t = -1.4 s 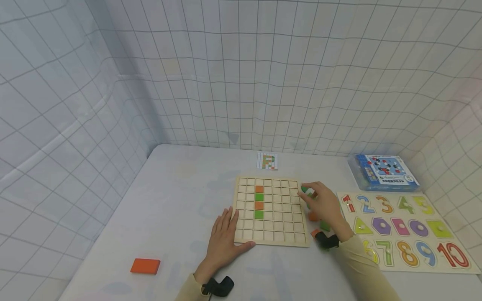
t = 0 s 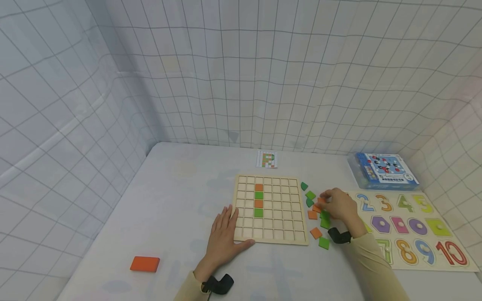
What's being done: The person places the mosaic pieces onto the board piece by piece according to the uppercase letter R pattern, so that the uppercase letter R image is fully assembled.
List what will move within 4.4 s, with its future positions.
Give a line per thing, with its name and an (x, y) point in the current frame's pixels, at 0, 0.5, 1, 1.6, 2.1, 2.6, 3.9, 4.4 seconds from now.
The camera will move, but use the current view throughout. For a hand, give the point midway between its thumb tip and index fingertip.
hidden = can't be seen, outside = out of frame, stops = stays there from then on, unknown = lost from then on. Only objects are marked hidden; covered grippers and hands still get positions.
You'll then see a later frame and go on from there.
orange square tile: (321, 201) (321, 202) (321, 202) (324, 202) (321, 200) (301, 202) (258, 221) (258, 223)
right hand: (310, 202) (311, 203) (312, 202) (314, 202) (314, 200) (294, 202) (250, 223) (252, 222)

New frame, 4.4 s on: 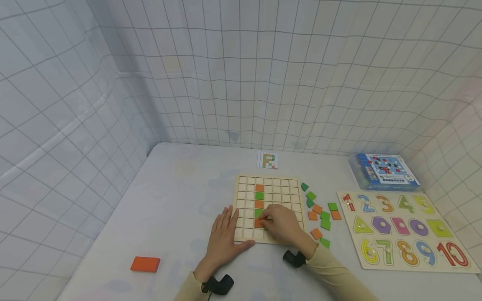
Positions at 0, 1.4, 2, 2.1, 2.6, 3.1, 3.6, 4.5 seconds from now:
right hand: (252, 222) (256, 220) (291, 186) (295, 185) (303, 191) (301, 196) stops

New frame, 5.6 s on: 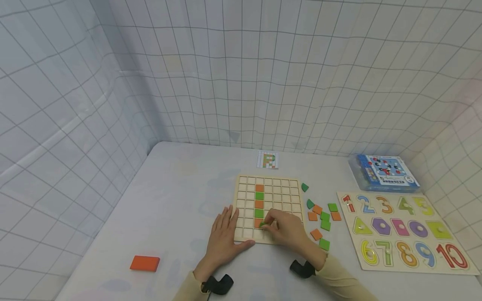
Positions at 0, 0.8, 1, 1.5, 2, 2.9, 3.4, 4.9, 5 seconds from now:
light green square tile: (264, 226) (259, 233) stops
right hand: (256, 226) (251, 232) (251, 232) (250, 234) (250, 235) (262, 228) (293, 206) (314, 216) (314, 217)

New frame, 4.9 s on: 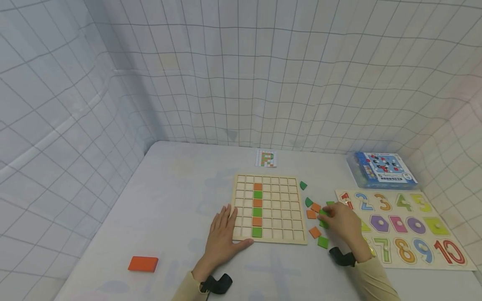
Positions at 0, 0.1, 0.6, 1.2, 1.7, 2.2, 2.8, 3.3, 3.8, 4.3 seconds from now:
light green square tile: (323, 213) (323, 213) (324, 213) (324, 212) (312, 199) (289, 185) (269, 184) (267, 187) stops
right hand: (313, 215) (312, 215) (313, 215) (314, 213) (303, 201) (282, 187) (263, 184) (259, 186) stops

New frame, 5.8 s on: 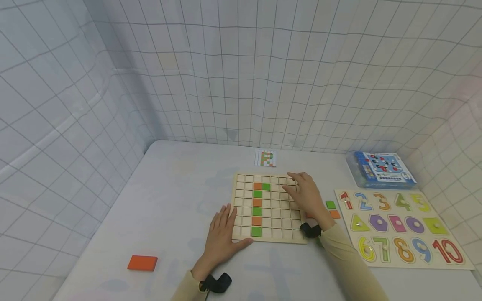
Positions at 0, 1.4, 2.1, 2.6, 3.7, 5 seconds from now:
orange square tile: hidden (314, 207) (315, 206) (317, 204) (300, 189) (275, 187)
right hand: (277, 181) (302, 202) (305, 205) (305, 205) (292, 191) (267, 185)

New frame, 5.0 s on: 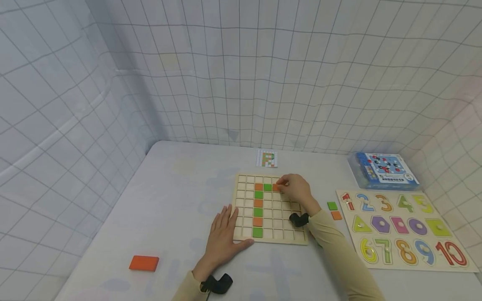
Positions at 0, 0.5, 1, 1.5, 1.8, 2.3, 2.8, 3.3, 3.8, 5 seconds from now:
right hand: (269, 185) (268, 187) (269, 188) (271, 184) (277, 178) (289, 176) (293, 182) (294, 185) (298, 188) (302, 191)

